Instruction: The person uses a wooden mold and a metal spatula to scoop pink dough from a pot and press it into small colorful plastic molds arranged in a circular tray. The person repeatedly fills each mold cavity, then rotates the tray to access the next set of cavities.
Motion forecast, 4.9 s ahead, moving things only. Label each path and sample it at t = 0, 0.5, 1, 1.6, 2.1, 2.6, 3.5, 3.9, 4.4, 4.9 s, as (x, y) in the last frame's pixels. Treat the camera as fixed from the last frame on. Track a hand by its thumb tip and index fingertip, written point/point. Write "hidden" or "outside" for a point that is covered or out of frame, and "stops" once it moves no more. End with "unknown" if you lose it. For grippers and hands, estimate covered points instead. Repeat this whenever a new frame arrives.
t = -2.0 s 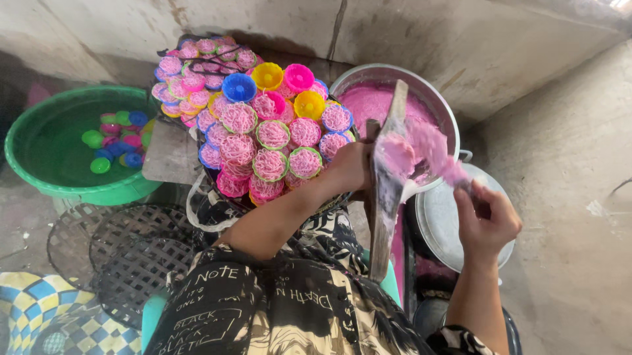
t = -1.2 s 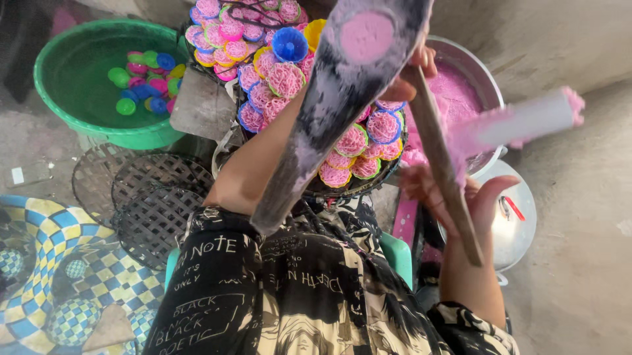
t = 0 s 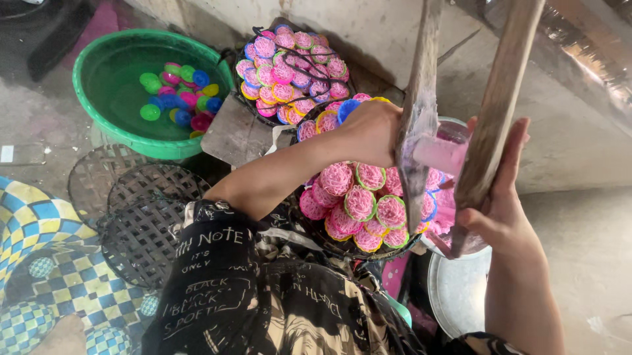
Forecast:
wooden press mold with metal barrel: (415, 146) (450, 167) (404, 126) (401, 138) (405, 140) (403, 102) (393, 110) (385, 103) (435, 97) (462, 245)
wooden plunger with white piston: (484, 148) (553, 150) (452, 114) (441, 132) (442, 136) (446, 92) (414, 95) (404, 91) (466, 85) (503, 250)
left hand: (400, 158)/(399, 140) (475, 8)/outside outside (357, 10)/(378, 39) (367, 1)/(383, 39) outside outside outside (406, 84)/(443, 29) (446, 258)/(447, 242)
right hand: (467, 218)/(521, 132) (539, 220)/(459, 185) (485, 163)/(436, 151) (472, 188)/(446, 179) (469, 198)/(437, 195) (483, 144)/(432, 137) (447, 138)/(435, 159) (431, 135)/(427, 156) (476, 167)/(441, 161) (488, 223)/(546, 203)

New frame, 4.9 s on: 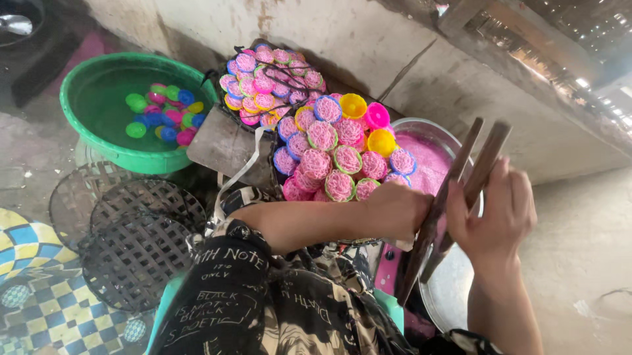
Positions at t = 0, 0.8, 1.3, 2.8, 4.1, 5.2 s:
wooden press mold with metal barrel: (436, 217) (407, 242) (260, 160) (426, 106) (435, 122) (438, 204)
wooden plunger with white piston: (466, 202) (525, 279) (350, 177) (464, 171) (476, 183) (416, 218)
metal spatula with wooden handle: hidden hidden (412, 233) (434, 242) hidden (506, 225)
left hand: (424, 230)/(423, 216) (402, 261)/(416, 233) (275, 179)/(280, 159) (440, 129)/(433, 119) (449, 150)/(447, 140) (433, 199)/(433, 191)
right hand: (451, 181)/(494, 155) (528, 292)/(558, 287) (409, 237)/(413, 232) (428, 248)/(428, 247) (393, 241)/(391, 238) (537, 247)/(519, 240)

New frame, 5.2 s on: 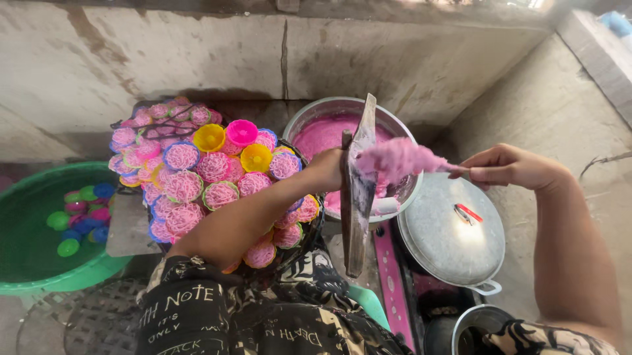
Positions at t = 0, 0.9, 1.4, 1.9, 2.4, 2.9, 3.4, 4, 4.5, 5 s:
wooden press mold with metal barrel: (361, 177) (366, 155) (363, 165) (362, 143) (362, 150) (368, 159) (340, 146) (216, 151) (220, 191) (193, 228)
wooden plunger with white piston: (348, 202) (352, 189) (346, 197) (378, 196) (361, 192) (355, 200) (348, 212) (315, 227) (306, 175) (198, 203)
metal spatula with wooden handle: (434, 166) (454, 144) (425, 155) (402, 159) (424, 158) (411, 157) (403, 165) hidden hidden (370, 214)
left hand: (353, 176)/(352, 167) (359, 163)/(351, 150) (353, 171)/(349, 158) (368, 143)/(365, 132) (361, 144)/(359, 138) (361, 157)/(355, 149) (347, 144)/(352, 131) (253, 185)/(258, 145) (230, 209)/(226, 176) (213, 248)/(203, 219)
right hand: (468, 175)/(453, 174) (478, 156)/(479, 145) (409, 159)/(400, 149) (417, 179)/(412, 174) (437, 179)/(445, 171) (415, 176)/(428, 166) (414, 184)/(419, 175) (335, 218)/(328, 201) (283, 220)/(325, 126) (212, 285)/(204, 212)

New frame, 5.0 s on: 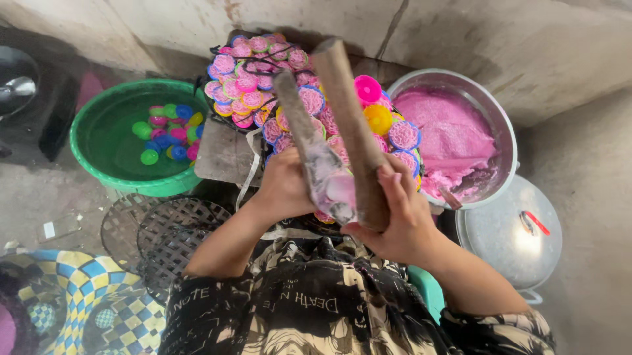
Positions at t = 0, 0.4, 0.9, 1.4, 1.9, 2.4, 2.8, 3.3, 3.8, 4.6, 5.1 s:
wooden press mold with metal barrel: (324, 173) (191, 222) (180, 242) (200, 231) (183, 236) (133, 252) (172, 236) (205, 231) (235, 224) (243, 226) (299, 204)
wooden plunger with white piston: (360, 153) (141, 226) (100, 244) (139, 231) (114, 240) (79, 257) (129, 239) (143, 233) (179, 218) (196, 231) (210, 221)
round black tray stacked with colorful molds: (341, 150) (341, 150) (341, 154) (344, 155) (339, 159) (335, 158) (331, 160) (338, 162) (338, 171) stops
left hand: (338, 195)/(336, 167) (197, 209)/(209, 194) (165, 201)/(198, 204) (208, 198)/(223, 212) (208, 196)/(227, 212) (179, 201)/(201, 221) (188, 231)/(198, 189) (206, 225)/(211, 190) (230, 220)/(233, 181) (232, 224)/(233, 183) (239, 224)/(238, 180)
right hand: (341, 229)/(385, 165) (453, 103)/(448, 88) (408, 128)/(401, 128) (418, 168)/(411, 165) (437, 186)/(416, 180) (422, 181)/(409, 173) (415, 217)/(401, 212) (419, 197)/(409, 195) (383, 249)/(373, 247) (357, 217)/(355, 207) (360, 217)/(359, 210)

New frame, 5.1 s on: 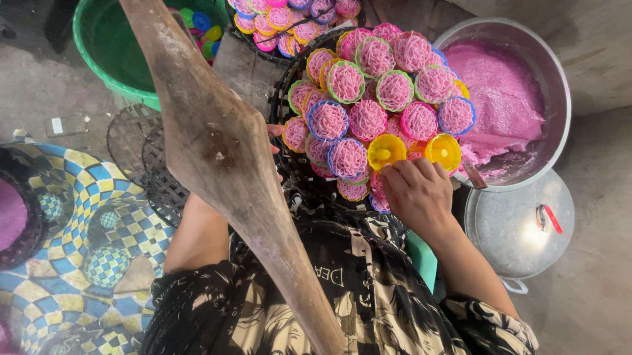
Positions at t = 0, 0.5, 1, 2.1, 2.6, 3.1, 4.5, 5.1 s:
wooden press mold with metal barrel: (324, 153) (417, 137) (457, 160) (440, 150) (424, 145) (505, 151) (469, 142) (462, 135)
wooden plunger with white piston: (219, 153) (516, 148) (558, 149) (486, 134) (465, 137) (568, 146) (504, 132) (493, 129)
left hand: (251, 162)/(256, 111) (389, 151)/(450, 78) outside outside outside outside outside/(471, 10) outside
right hand: (384, 180)/(385, 172) (509, 245)/(422, 180) (606, 245)/(467, 219) (525, 219)/(482, 210) (495, 218)/(470, 201) (600, 225)/(514, 198) (535, 184)/(512, 202) (514, 182)/(491, 193)

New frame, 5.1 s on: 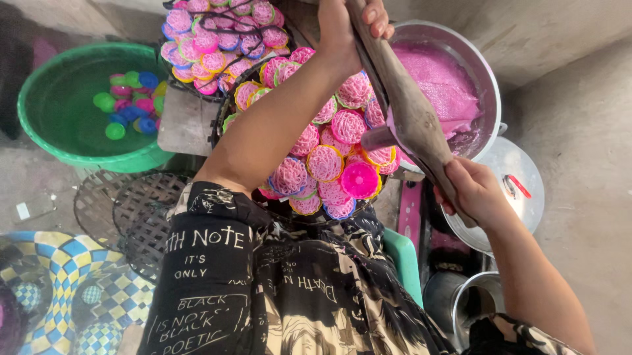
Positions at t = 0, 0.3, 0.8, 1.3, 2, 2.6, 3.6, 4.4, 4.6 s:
wooden press mold with metal barrel: (392, 130) (424, 106) (512, 100) (435, 171) (71, 98) (60, 150) (180, 101) (190, 89) (190, 94)
wooden plunger with white piston: (417, 118) (456, 101) (571, 97) (487, 211) (345, 84) (152, 95) (267, 100) (292, 105) (292, 112)
metal spatula with wooden handle: (425, 163) (425, 163) (425, 163) (425, 163) (425, 163) (439, 152) (423, 123) (422, 135) (414, 142)
left hand: outside/(365, 9) outside (484, 107)/(476, 95) (391, 179)/(392, 171) (134, 97)/(120, 59) (25, 141)/(52, 133) (163, 92)/(177, 77) (197, 84)/(188, 64) (194, 89)/(185, 66)
right hand: (452, 163)/(437, 178) (475, 155)/(448, 164) (585, 64)/outside (537, 168)/(542, 165) (484, 109)/(507, 77) (437, 159)/(439, 156) (416, 127)/(426, 136) (411, 139)/(410, 137) (400, 147)/(399, 143)

